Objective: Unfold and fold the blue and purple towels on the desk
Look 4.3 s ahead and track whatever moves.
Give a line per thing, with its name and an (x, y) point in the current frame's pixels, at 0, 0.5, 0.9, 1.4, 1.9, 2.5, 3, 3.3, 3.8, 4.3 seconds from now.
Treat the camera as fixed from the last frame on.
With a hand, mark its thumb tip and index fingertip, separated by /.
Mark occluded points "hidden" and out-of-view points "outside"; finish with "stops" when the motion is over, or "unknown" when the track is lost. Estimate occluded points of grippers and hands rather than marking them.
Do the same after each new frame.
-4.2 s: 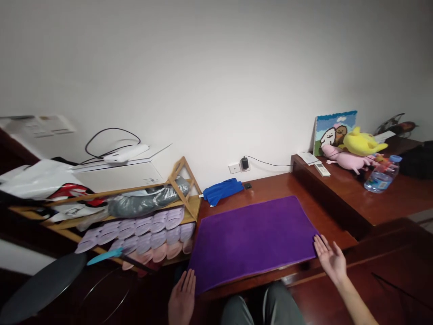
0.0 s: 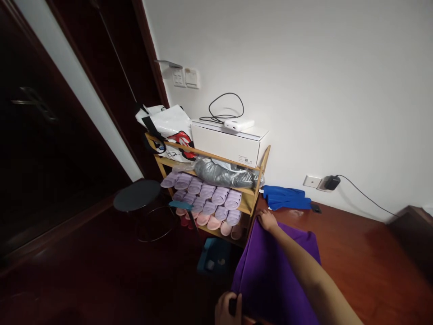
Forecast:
purple towel: (277, 275) (275, 270) (275, 270) (285, 291) outside (346, 293) (326, 283) stops
right hand: (259, 216)/(257, 215) (259, 222)/(257, 220) (262, 224)/(258, 226) (322, 218)/(314, 213) outside (390, 250)/(383, 247) (360, 319)/(349, 295) outside/(346, 298) (364, 288)/(346, 270) (343, 243)/(332, 237)

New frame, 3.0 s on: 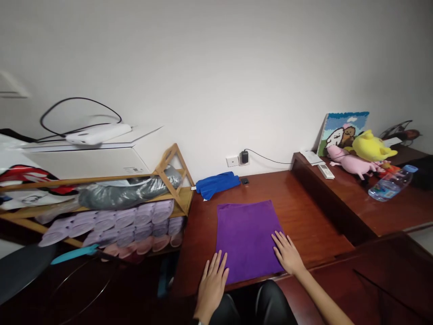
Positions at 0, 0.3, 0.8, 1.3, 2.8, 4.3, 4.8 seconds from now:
left hand: (224, 270)/(227, 254) (224, 272)/(225, 255) (224, 242)/(227, 233) (217, 213)/(221, 207) (225, 253)/(226, 241) (238, 242)/(238, 236) (233, 236)/(237, 228)
right hand: (274, 249)/(268, 237) (271, 256)/(265, 241) (268, 228)/(263, 222) (262, 203)/(256, 202) (263, 250)/(262, 237) (263, 234)/(261, 228) (261, 230)/(255, 224)

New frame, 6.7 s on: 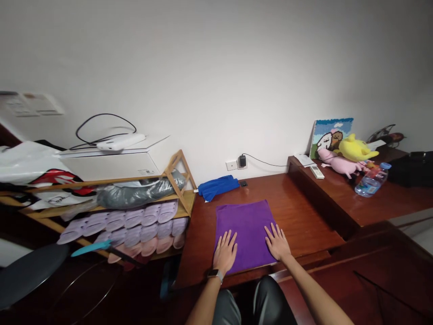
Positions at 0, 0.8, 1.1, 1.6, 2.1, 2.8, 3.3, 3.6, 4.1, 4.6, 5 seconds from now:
purple towel: (247, 234) (247, 234) (247, 234) (247, 234) (247, 234) (247, 234) (247, 234) (247, 234) (249, 238) (261, 220) (270, 217)
left hand: (239, 244)/(237, 233) (238, 243)/(237, 235) (238, 230)/(240, 221) (204, 243)/(207, 229) (237, 210)/(239, 202) (226, 226)/(229, 221) (240, 264)/(241, 247) (226, 281)/(235, 263) (223, 280)/(228, 268) (244, 247)/(247, 238) (246, 243)/(249, 235)
right hand: (263, 237)/(264, 228) (263, 238)/(266, 226) (252, 224)/(246, 218) (286, 219)/(276, 218) (244, 202)/(239, 201) (264, 216)/(260, 212) (265, 261)/(260, 243) (284, 274)/(271, 256) (286, 266)/(278, 255) (293, 240)/(287, 231) (286, 219)/(285, 215)

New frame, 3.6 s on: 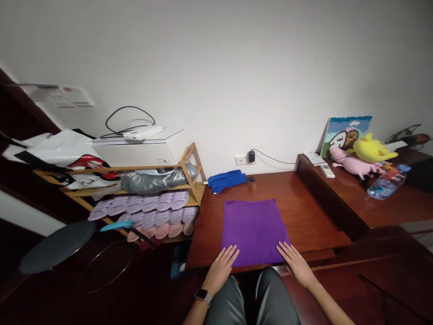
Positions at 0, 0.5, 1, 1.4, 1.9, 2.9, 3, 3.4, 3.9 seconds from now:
purple towel: (253, 231) (254, 230) (267, 214) (276, 213) (286, 201) (295, 196) stops
blue towel: (227, 181) (227, 181) (227, 181) (227, 181) (227, 181) (226, 182) (225, 182) (208, 191) (250, 222)
left hand: (231, 267)/(240, 251) (229, 265)/(234, 255) (249, 237)/(252, 230) (252, 234)/(254, 227) (219, 223)/(221, 216) (220, 227)/(223, 217) (220, 227)/(223, 217) (218, 218)/(211, 211) (218, 226)/(219, 218)
right hand: (287, 266)/(275, 249) (289, 259)/(282, 248) (298, 236)/(293, 227) (291, 215)/(291, 212) (272, 197)/(275, 192) (222, 194)/(221, 195) (221, 193)/(218, 194) (228, 171)/(225, 168) (276, 179)/(262, 164)

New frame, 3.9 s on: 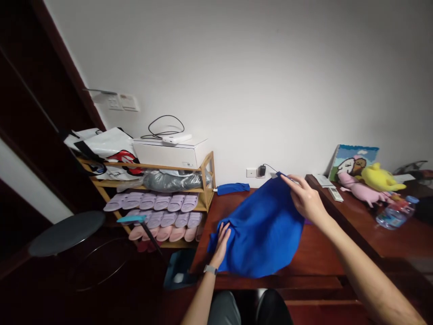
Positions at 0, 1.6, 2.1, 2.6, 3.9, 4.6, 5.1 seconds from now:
blue towel: (262, 231) (279, 274) (257, 243) (257, 249) stops
right hand: (293, 191)/(282, 176) (399, 265)/(414, 250) (312, 224)/(311, 215) (292, 239)/(291, 231) (318, 227)/(313, 225) (310, 222)/(305, 221) (275, 232)/(265, 229)

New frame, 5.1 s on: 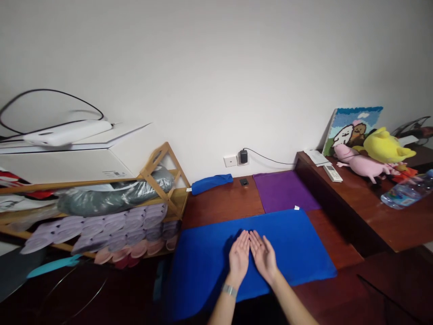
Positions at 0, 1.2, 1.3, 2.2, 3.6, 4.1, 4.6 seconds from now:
blue towel: (248, 255) (248, 255) (248, 255) (248, 255) (243, 250) (246, 253) (234, 266)
left hand: (236, 239)/(243, 233) (165, 279)/(173, 267) (155, 284)/(163, 272) (165, 247)/(174, 237) unknown
right hand: (266, 235)/(254, 232) (331, 246)/(322, 242) (335, 246)/(326, 242) (309, 216)/(303, 215) (298, 210)/(298, 210) unknown

